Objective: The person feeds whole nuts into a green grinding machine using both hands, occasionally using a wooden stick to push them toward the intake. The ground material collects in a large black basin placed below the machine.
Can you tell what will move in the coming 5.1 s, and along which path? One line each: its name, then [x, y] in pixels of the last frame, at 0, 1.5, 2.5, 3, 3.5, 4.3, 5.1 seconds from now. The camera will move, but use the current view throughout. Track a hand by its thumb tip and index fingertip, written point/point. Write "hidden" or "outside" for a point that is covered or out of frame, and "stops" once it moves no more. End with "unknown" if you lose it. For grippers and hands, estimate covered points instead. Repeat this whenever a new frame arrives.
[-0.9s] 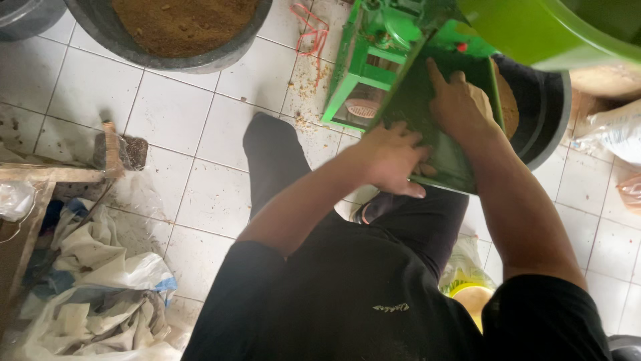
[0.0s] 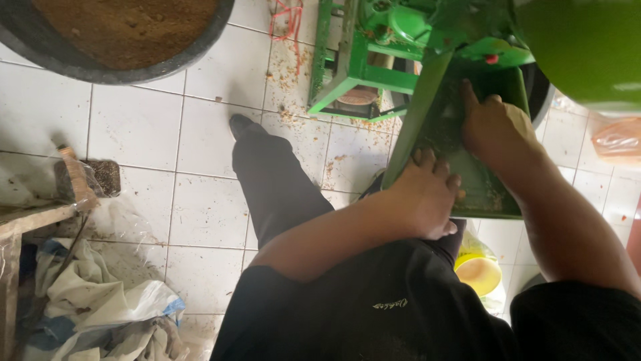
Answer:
light brown nut: hidden hidden [482, 129] [467, 97] [476, 80] hidden hidden
light brown nut: hidden hidden [487, 192] [487, 192] [496, 160] [492, 106] [482, 97]
left hand: [451, 231]/[454, 176] [467, 237]/[474, 188] [468, 233]/[473, 181] [470, 233]/[480, 185] stops
right hand: [476, 124]/[468, 78] [463, 100]/[456, 72] [508, 142]/[494, 122] [475, 98]/[470, 91] [475, 130]/[480, 79] [468, 89]/[465, 80] [461, 83]/[465, 73]

